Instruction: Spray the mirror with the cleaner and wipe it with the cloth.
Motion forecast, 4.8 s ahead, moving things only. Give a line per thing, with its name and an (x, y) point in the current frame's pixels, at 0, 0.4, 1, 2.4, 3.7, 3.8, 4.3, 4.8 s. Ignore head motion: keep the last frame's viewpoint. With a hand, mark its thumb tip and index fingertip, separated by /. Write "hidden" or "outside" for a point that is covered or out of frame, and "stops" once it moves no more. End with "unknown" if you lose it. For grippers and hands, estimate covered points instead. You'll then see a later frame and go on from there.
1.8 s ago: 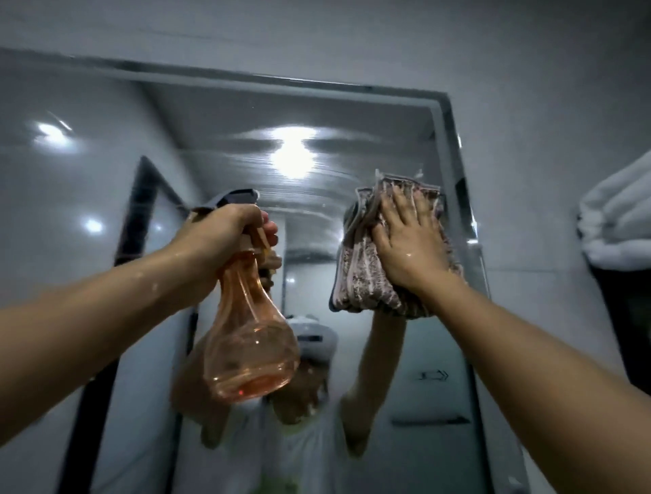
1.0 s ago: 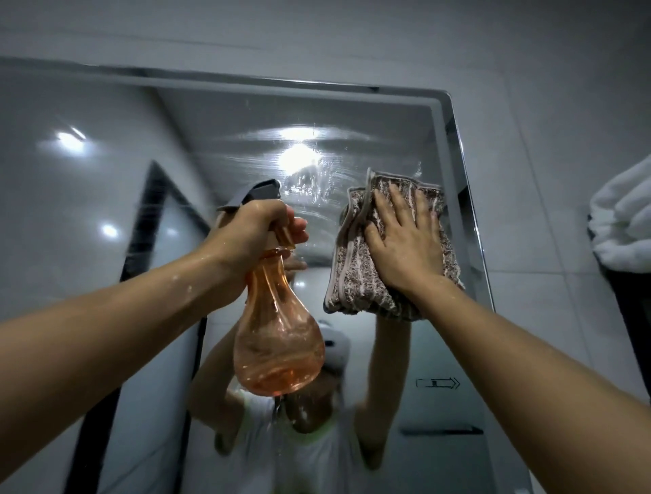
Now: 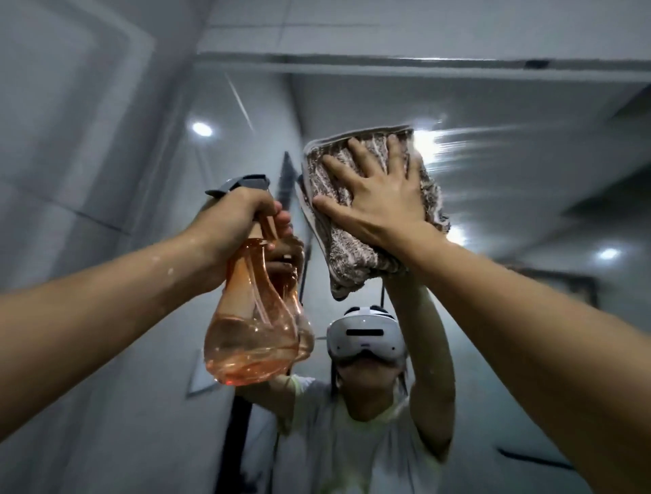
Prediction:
orange spray bottle: (250, 293) (113, 311) (320, 371) (168, 330) (229, 339) (223, 336) (231, 326) (220, 333)
brown striped cloth: (368, 207) (259, 212) (446, 237) (266, 224) (372, 253) (377, 235) (357, 257) (352, 293)
left hand: (278, 209)/(292, 214) (153, 225)/(161, 230) (358, 270)/(373, 278) (200, 241)/(204, 244) (259, 259)/(267, 265) (256, 255)/(259, 260) (264, 248)/(271, 255) (262, 248)/(267, 253)
right hand: (314, 193)/(324, 144) (206, 200)/(217, 159) (413, 206)/(416, 166) (232, 199)/(237, 162) (334, 226)/(335, 186) (341, 206)/(347, 167) (313, 234)/(323, 189) (307, 274)/(312, 225)

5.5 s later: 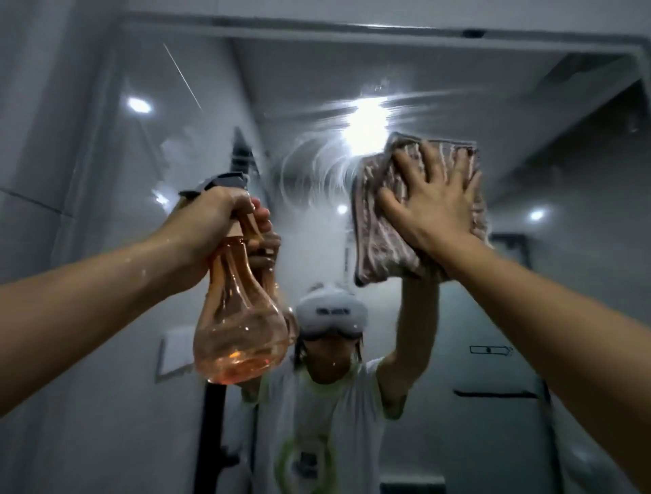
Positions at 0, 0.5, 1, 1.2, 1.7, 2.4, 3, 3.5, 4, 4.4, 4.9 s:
orange spray bottle: (235, 291) (215, 286) (59, 304) (87, 297) (340, 293) (453, 316) (77, 296) (109, 296) (384, 270) (479, 281) (122, 324)
brown striped cloth: (419, 210) (403, 201) (212, 185) (220, 186) (481, 190) (586, 214) (240, 187) (242, 191) (480, 206) (580, 212) (292, 239)
left hand: (257, 207)/(266, 209) (232, 201)/(241, 199) (89, 211)/(100, 218) (115, 206)/(127, 211) (360, 207)/(376, 202) (467, 232)/(494, 236) (104, 209)/(115, 209) (137, 215)/(146, 215) (403, 186)/(420, 183) (488, 206)/(513, 204) (152, 224)/(164, 224)
right hand: (377, 187)/(396, 146) (365, 177)/(384, 136) (152, 171)/(153, 131) (167, 170)/(168, 132) (460, 158)/(461, 124) (562, 182)/(568, 146) (195, 164)/(195, 125) (200, 167)/(200, 129) (459, 174)/(459, 136) (556, 179)/(561, 143) (248, 217)/(251, 170)

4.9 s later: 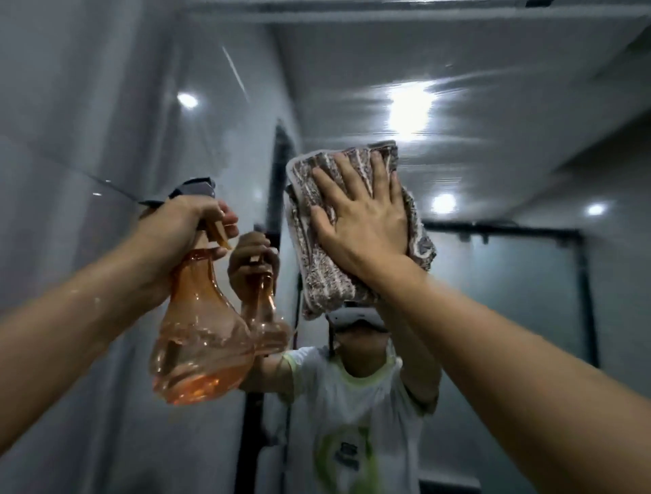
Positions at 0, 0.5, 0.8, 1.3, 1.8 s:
orange spray bottle: (199, 304) (136, 360) (407, 402) outside (604, 434)
brown striped cloth: (354, 226) (302, 242) (504, 269) outside outside
left hand: (225, 208)/(238, 208) (174, 248)/(177, 246) (420, 285)/(432, 280) outside (591, 330)/(603, 318)
right hand: (311, 203)/(315, 155) (260, 222)/(263, 176) (471, 242)/(473, 194) outside outside

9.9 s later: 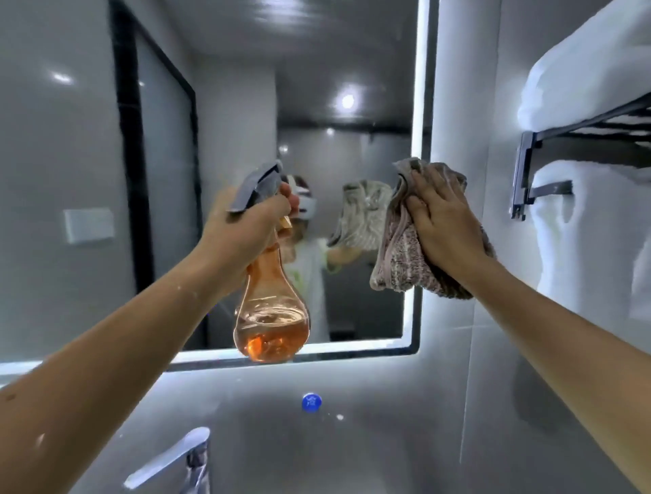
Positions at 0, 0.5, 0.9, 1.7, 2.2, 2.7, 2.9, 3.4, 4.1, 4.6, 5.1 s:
orange spray bottle: (270, 278) outside outside outside outside (288, 444) (282, 429) (210, 432) outside outside outside
brown striped cloth: (427, 230) (408, 374) (492, 472) outside (422, 448) (384, 372) (371, 356) (295, 362) (94, 377) (21, 389) (78, 381)
left hand: (292, 201)/(299, 193) (145, 382)/(172, 363) outside outside (276, 453)/(284, 432) (292, 389)/(296, 378) (286, 384)/(289, 376) (220, 389)/(223, 383) (19, 399)/(32, 391) outside outside
right hand: (410, 192)/(412, 163) (379, 323)/(381, 278) (436, 402)/(425, 333) outside/(500, 434) (403, 415)/(408, 370) (366, 357)/(366, 331) (350, 351)/(350, 326) (273, 358)/(272, 335) (67, 379)/(69, 352) outside (58, 383)/(29, 368)

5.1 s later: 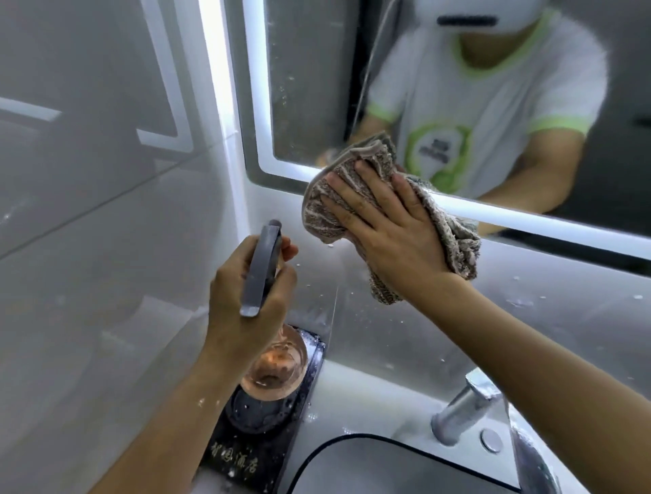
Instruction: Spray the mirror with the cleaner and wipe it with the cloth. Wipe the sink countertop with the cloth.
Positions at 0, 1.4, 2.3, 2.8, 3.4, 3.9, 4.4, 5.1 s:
orange spray bottle: (271, 326) outside outside hidden hidden hidden hidden hidden
brown striped cloth: (389, 219) outside outside outside hidden hidden hidden outside
left hand: (292, 263)/(298, 250) outside outside unknown
right hand: (357, 212)/(333, 182) outside outside unknown

